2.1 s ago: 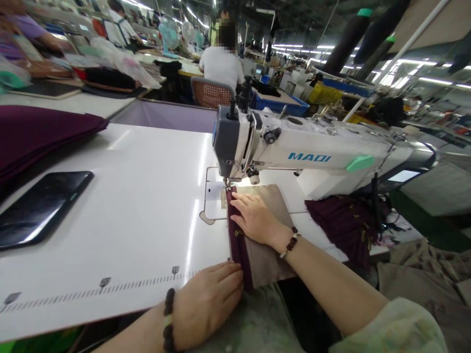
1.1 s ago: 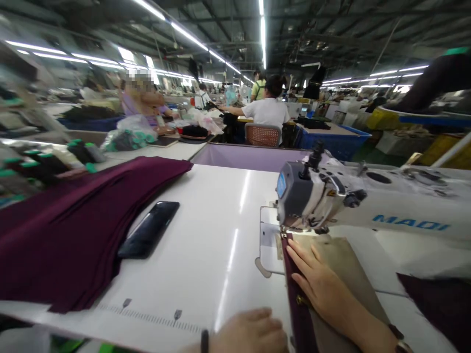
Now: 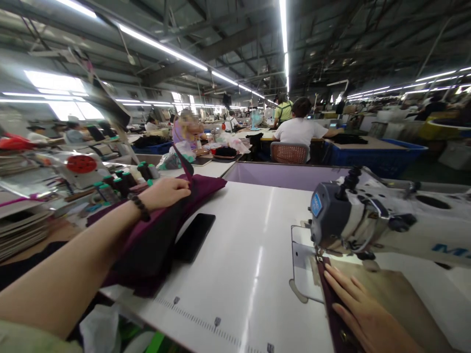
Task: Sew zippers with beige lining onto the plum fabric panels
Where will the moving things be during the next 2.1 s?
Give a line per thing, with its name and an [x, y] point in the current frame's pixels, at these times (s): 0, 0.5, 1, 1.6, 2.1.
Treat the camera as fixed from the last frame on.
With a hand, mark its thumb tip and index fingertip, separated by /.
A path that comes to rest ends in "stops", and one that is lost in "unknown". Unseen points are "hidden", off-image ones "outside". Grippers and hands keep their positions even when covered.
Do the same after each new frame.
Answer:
plum fabric panel with slot: [156, 233] [254, 285] [257, 269] [267, 248] [269, 240]
zipper with beige lining: [372, 309] [392, 342] outside stops
left hand: [188, 191]/[185, 198] [289, 272]/[286, 241] outside/[311, 314] [304, 289]/[319, 292] [307, 282]/[312, 298]
right hand: [334, 303]/[322, 273] [333, 296]/[318, 272] [337, 301]/[324, 269] [342, 305]/[322, 269] [342, 307]/[323, 269]

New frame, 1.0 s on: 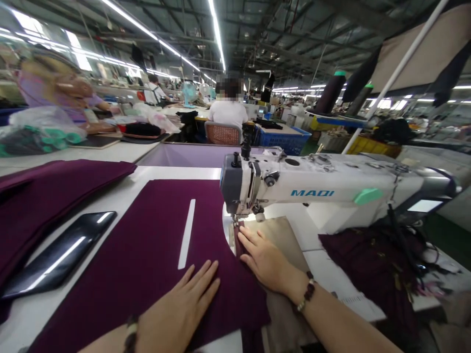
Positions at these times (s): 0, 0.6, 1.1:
plum fabric panel with slot: [166, 260] [176, 234] [180, 225]
left hand: [199, 336]/[221, 277] [213, 260]/[229, 256] [218, 252]/[223, 264]

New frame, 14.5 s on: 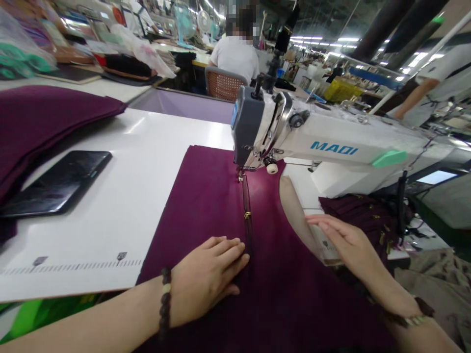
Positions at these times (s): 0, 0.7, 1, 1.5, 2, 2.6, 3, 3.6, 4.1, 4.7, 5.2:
plum fabric panel with slot: [235, 243] [233, 236] [232, 234] [233, 230] [232, 231] [229, 229] [230, 227] [230, 223] [230, 214] stops
zipper with beige lining: [292, 211] [293, 211] [295, 212] [296, 210] [294, 210] [290, 205] [292, 204] [289, 200] [285, 191] stops
left hand: [243, 288]/[250, 259] [246, 286]/[252, 260] [244, 286]/[252, 261] [245, 287]/[258, 259] [242, 284]/[251, 257] [241, 290]/[251, 258] [240, 289]/[251, 259] [244, 282]/[252, 252] [241, 264]/[251, 238] [240, 262]/[251, 239] [238, 259]/[250, 237]

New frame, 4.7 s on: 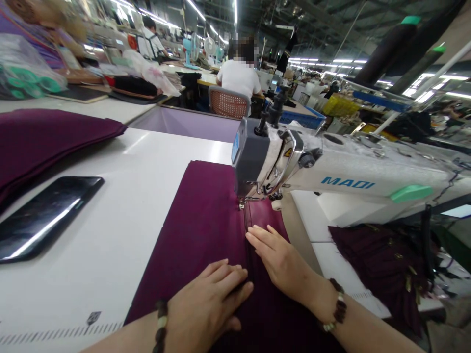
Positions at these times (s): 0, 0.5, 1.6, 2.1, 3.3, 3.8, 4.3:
plum fabric panel with slot: [231, 251] [233, 248] [225, 220] [224, 212] stops
zipper with beige lining: [296, 227] [296, 226] [290, 211] stops
left hand: [242, 321]/[255, 287] [239, 317]/[254, 285] [239, 258]/[249, 242] [239, 249]/[248, 234] [241, 270]/[249, 238] stops
right hand: [264, 249]/[245, 236] [262, 250]/[246, 234] [253, 217]/[245, 206] [252, 212]/[245, 209] [248, 216]/[247, 204] stops

